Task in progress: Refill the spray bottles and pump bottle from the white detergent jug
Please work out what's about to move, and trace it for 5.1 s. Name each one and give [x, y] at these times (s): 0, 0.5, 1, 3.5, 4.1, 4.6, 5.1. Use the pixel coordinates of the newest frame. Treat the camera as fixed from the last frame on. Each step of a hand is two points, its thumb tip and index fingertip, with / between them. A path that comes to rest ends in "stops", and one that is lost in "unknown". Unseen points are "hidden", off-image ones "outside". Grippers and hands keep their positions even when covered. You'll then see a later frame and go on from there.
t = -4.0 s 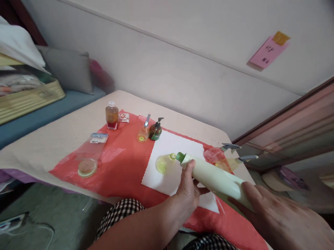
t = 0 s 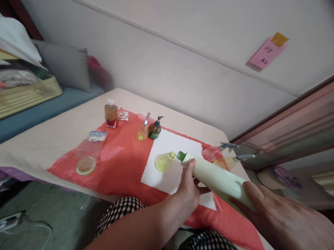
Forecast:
white detergent jug: [220, 182] [220, 182] [219, 182] hidden hidden [188, 134] [188, 134]
grey spray head with green trigger: hidden hidden hidden hidden hidden [195, 169] [212, 156]
left hand: [191, 160]/[197, 162] [191, 160]/[198, 163] [191, 161]/[198, 162] [206, 166]/[202, 167] [209, 172]/[208, 170] [194, 159]/[192, 159] [173, 167]/[171, 154]

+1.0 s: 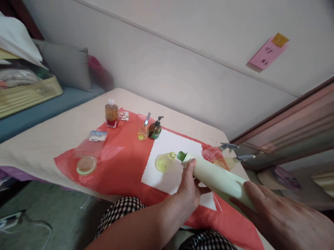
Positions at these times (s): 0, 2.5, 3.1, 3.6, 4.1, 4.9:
white detergent jug: [220, 182] hidden hidden [189, 134] stops
textured yellow-green spray bottle: [164, 162] [164, 162] [164, 162] [164, 162] [163, 159] [184, 168]
grey spray head with green trigger: hidden hidden hidden [195, 169] [212, 156] [230, 162]
left hand: [191, 161]/[198, 162] [207, 166]/[202, 167] [209, 172]/[209, 170] [194, 159]/[193, 159] [173, 168]/[172, 154] [199, 179]/[196, 162]

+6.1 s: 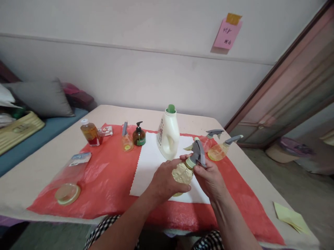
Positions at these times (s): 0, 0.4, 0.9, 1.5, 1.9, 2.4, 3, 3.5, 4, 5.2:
textured yellow-green spray bottle: [182, 175] [180, 168] [182, 169] [190, 178] [194, 178] [193, 170] [193, 168] [196, 174] [192, 171] [207, 157]
grey spray head with green trigger: [197, 153] [195, 152] [196, 150] [214, 149] [229, 151] [232, 149] [235, 144] [241, 146] [238, 161] [223, 145]
left hand: [188, 186]/[187, 160] [183, 177]/[179, 158] [187, 176]/[177, 156] [185, 166]/[182, 157] [184, 161]/[203, 182] [199, 172]/[187, 162] [204, 179]/[187, 164] [195, 165]/[195, 168] [192, 179]/[187, 164] [190, 178]/[182, 162]
right hand: [194, 166]/[189, 157] [186, 160]/[188, 154] [186, 158]/[183, 153] [203, 156]/[199, 155] [217, 157]/[212, 155] [222, 153]/[216, 152] [225, 150]/[214, 151] [227, 152]/[215, 151] [219, 155]/[208, 158] [210, 149]/[213, 149]

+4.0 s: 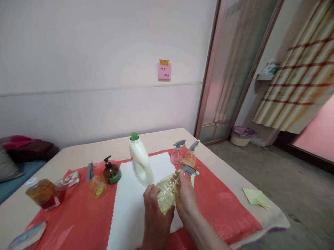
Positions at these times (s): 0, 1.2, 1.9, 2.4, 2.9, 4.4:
textured yellow-green spray bottle: [168, 193] [181, 171] [183, 169] stops
grey spray head with green trigger: [189, 172] [186, 157] [189, 155] stops
left hand: [166, 203]/[158, 189] [164, 203]/[156, 188] [160, 203]/[154, 189] [124, 186]/[121, 182] [101, 184]/[96, 176] unknown
right hand: [180, 169]/[175, 174] [178, 163]/[181, 162] [177, 166]/[185, 163] unknown

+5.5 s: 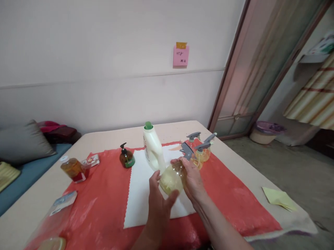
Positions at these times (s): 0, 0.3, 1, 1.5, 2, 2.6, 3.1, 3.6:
white detergent jug: [153, 149] [153, 149] [153, 149] [153, 149] [153, 149] [153, 149] [154, 152] [168, 143]
smooth pale yellow spray bottle: [173, 178] [175, 185] [179, 196] [148, 183] [147, 185] [148, 184] [147, 186] [147, 188]
grey spray head with peach trigger: [186, 151] [184, 154] [186, 156] [182, 156] [172, 175] hidden hidden [165, 178]
left hand: [174, 185]/[161, 172] [183, 196]/[167, 175] [181, 192]/[175, 178] [152, 190]/[145, 176] [151, 191]/[142, 173] [151, 191]/[142, 178] [146, 196]/[143, 178] [150, 185]/[138, 169]
right hand: [182, 158]/[178, 161] [179, 162]/[175, 165] [179, 162]/[178, 170] [180, 164]/[185, 166] [174, 181]/[178, 179] [163, 166]/[166, 158] [159, 168]/[160, 162] [171, 157]/[175, 155]

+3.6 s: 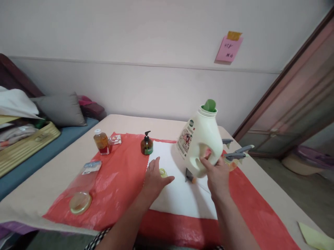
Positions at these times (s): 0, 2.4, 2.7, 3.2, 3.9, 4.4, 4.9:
white detergent jug: [200, 141] [204, 194] stops
left hand: [171, 177]/[160, 158] [174, 172]/[183, 174] stops
right hand: [201, 157]/[204, 156] [221, 208]/[224, 207] [225, 204]/[224, 204] [222, 204]/[219, 195] [223, 205]/[220, 196] [221, 207]/[222, 198] [224, 208]/[223, 197]

